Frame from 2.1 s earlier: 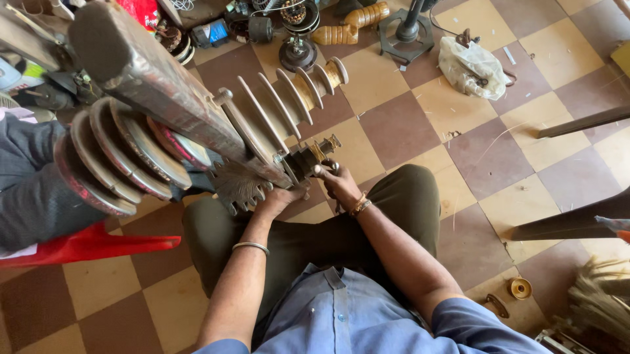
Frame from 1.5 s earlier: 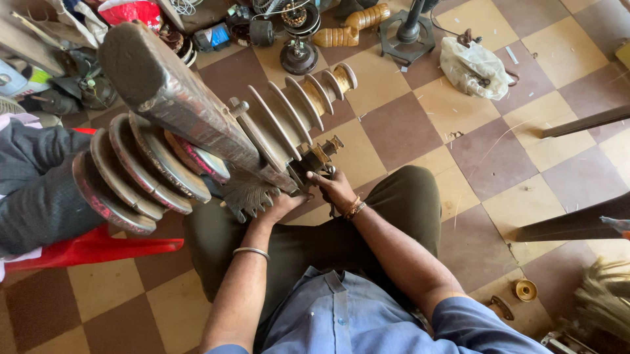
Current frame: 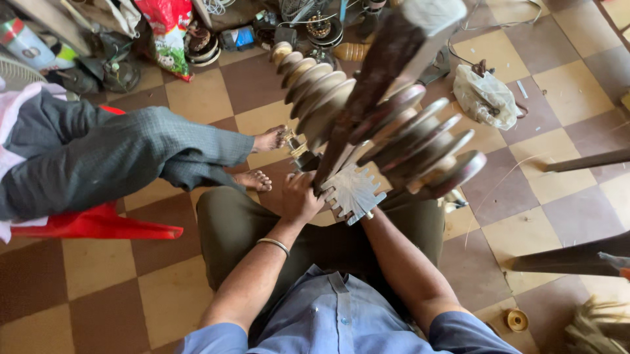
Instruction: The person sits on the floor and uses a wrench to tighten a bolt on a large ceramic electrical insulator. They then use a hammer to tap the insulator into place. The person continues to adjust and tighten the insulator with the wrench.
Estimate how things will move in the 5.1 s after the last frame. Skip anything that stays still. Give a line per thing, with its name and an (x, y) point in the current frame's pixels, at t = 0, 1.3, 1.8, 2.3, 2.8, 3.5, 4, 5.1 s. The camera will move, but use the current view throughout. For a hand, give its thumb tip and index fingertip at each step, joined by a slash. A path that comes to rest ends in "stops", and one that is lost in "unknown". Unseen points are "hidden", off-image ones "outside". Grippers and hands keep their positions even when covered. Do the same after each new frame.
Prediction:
wooden post with ribbed, insulator-like spools: (362, 113) (346, 125) (337, 99) (334, 106) (362, 125) stops
left hand: (333, 189)/(320, 173) (288, 165)/(283, 160) (284, 163)/(278, 160) (285, 168)/(277, 164) (289, 173)/(280, 168) stops
right hand: (321, 174)/(329, 167) (325, 183)/(326, 171) (327, 180)/(328, 173) (330, 176)/(328, 173) (335, 187)/(330, 180) (341, 189)/(335, 176) (340, 190)/(333, 179) (334, 194)/(330, 177)

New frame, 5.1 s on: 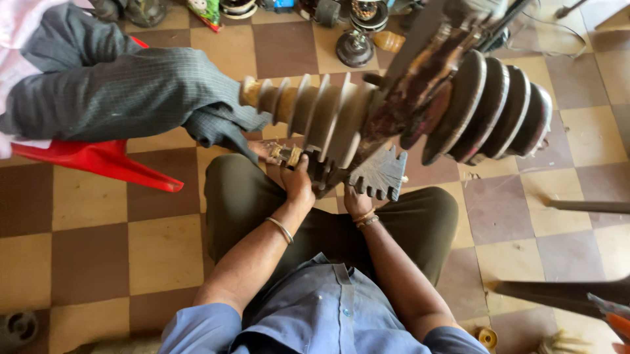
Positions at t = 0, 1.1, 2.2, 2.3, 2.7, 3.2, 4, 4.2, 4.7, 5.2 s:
wooden post with ribbed, insulator-like spools: (386, 118) (440, 103) (372, 97) (365, 94) (350, 93) (356, 90) (388, 90) (393, 91) (374, 92) (366, 92)
slim metal wrench: hidden hidden (351, 200) (351, 183) (339, 176) (341, 184) (344, 198) (346, 199) (344, 197) (337, 195)
left hand: (304, 155)/(297, 150) (320, 165)/(310, 154) (305, 154)/(297, 146) (305, 161)/(298, 154) (299, 156)/(288, 145) (298, 156)/(286, 146) (303, 154)/(292, 148) (304, 157)/(292, 151) (327, 192)/(298, 170) (321, 198)/(324, 153)
right hand: (344, 182)/(344, 164) (352, 173)/(351, 159) (354, 172)/(344, 173) (354, 169)/(349, 169) (338, 171)/(337, 170) (335, 180)/(335, 170) (339, 198)/(344, 177) (345, 206)/(342, 194) (344, 207)/(338, 196) (338, 205)/(332, 193)

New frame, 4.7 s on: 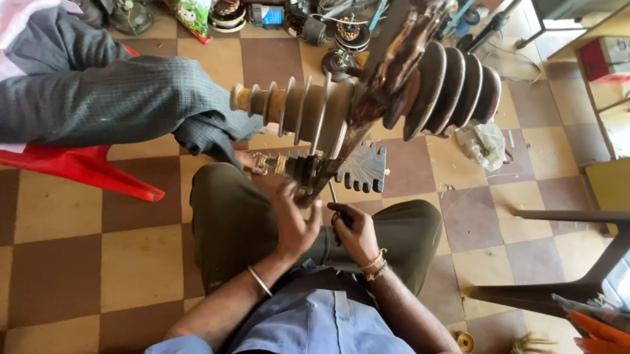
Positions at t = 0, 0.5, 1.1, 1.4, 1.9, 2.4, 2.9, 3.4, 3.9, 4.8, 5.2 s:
wooden post with ribbed, insulator-like spools: (366, 110) (356, 109) (342, 114) (333, 112) (341, 129) (390, 115) (382, 89) (357, 116) (370, 112) (335, 124) (317, 102)
left hand: (320, 203)/(292, 182) (312, 210)/(315, 166) (318, 186)/(311, 179) (318, 185)/(311, 171) (322, 199)/(308, 185) (323, 197)/(317, 171) (319, 181)/(318, 151) (322, 184)/(319, 164) (321, 185)/(324, 161) (332, 184)/(315, 177) (337, 177)/(319, 166)
right hand: (336, 218)/(329, 207) (329, 216)/(324, 204) (327, 219)/(326, 204) (334, 201)/(342, 190) (322, 196)/(324, 194) (338, 198)/(333, 201) (354, 206)/(352, 177) (355, 189)/(348, 181) (355, 160)/(349, 148) (334, 167)/(330, 160) (331, 185)/(331, 183)

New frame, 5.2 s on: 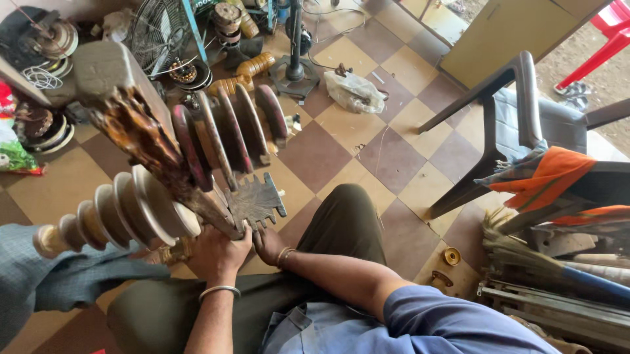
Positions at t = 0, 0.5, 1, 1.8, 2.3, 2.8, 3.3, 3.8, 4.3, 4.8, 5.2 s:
wooden post with ribbed, insulator-like spools: (177, 177) (199, 162) (188, 142) (182, 150) (170, 158) (171, 164) (195, 165) (218, 152) (199, 161) (197, 163) (215, 157)
slim metal wrench: hidden hidden hidden (256, 221) (262, 214) (261, 217) (259, 220) (266, 239) hidden hidden hidden
left hand: (244, 224)/(222, 227) (239, 216)/(225, 217) (231, 212)/(205, 210) (231, 215)/(210, 216) (237, 214)/(205, 215) (241, 221)/(204, 216) (234, 221)/(214, 220) (251, 221)/(215, 210) (247, 219)/(215, 210) (246, 222)/(218, 218) (251, 223)/(214, 213)
right hand: (249, 229)/(249, 226) (241, 223)/(240, 225) (231, 229)/(230, 218) (252, 223)/(255, 239) (262, 205)/(274, 219) (235, 218)/(234, 231) (241, 222)/(239, 229) (254, 224)/(265, 239) (252, 211)/(246, 225) (245, 212)/(236, 215) (251, 220)/(240, 221)

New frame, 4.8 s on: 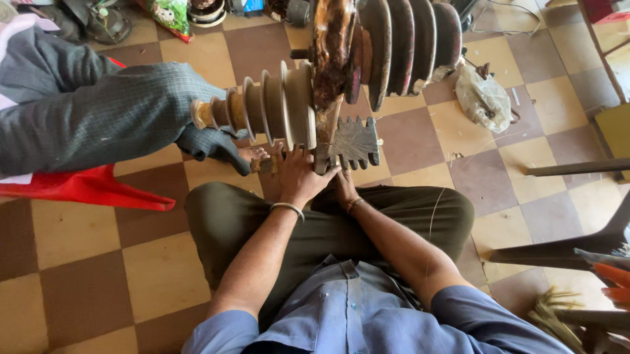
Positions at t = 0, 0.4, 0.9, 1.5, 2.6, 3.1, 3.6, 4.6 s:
wooden post with ribbed, insulator-like spools: (330, 93) (346, 96) (344, 98) (369, 113) (400, 106) (430, 122) (477, 120) (291, 121)
left hand: (340, 167)/(318, 151) (343, 171)/(317, 145) (337, 166)/(319, 150) (339, 168)/(326, 158) (348, 173)/(334, 145) (365, 183)/(353, 146) (371, 174)/(366, 151) (297, 171)/(295, 161)
right hand: (336, 159)/(326, 157) (336, 168)/(325, 165) (339, 158)/(324, 154) (329, 178)/(323, 176) (348, 174)/(336, 196) (340, 172)/(336, 169) (351, 177)/(336, 170) (290, 177)/(290, 161)

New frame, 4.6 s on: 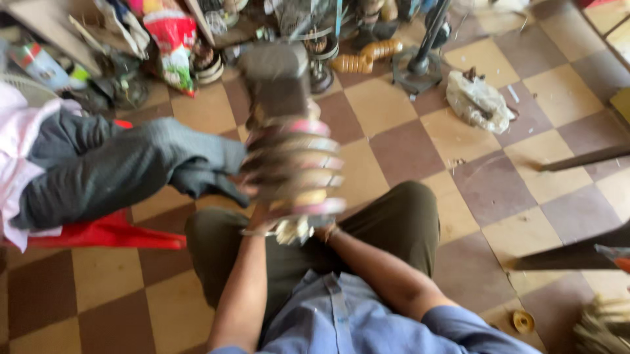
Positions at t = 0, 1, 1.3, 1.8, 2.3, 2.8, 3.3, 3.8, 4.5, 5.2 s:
wooden post with ribbed, insulator-like spools: (285, 152) (241, 151) (224, 128) (184, 143) (202, 144) (213, 147) (214, 152) (216, 154) (209, 155) (226, 168)
slim metal wrench: hidden hidden (281, 213) (349, 172) (342, 181) (343, 186) (352, 191) (357, 194) (358, 179) (355, 189)
left hand: (296, 199)/(294, 189) (290, 150)/(262, 153) (274, 148)/(234, 129) (246, 159)/(235, 148) (262, 161)/(260, 153) (272, 168)/(260, 157) (274, 175)/(251, 157) (275, 174)/(264, 159) (272, 179)/(271, 169) (284, 182)/(283, 175)
right hand: (290, 205)/(290, 189) (273, 212)/(268, 207) (274, 214)/(274, 216) (333, 170)/(333, 165) (333, 174)/(336, 172) (332, 179)/(336, 176) (337, 182)/(339, 178) (337, 188)/(341, 184) (330, 170)/(333, 168) (341, 180)/(343, 178)

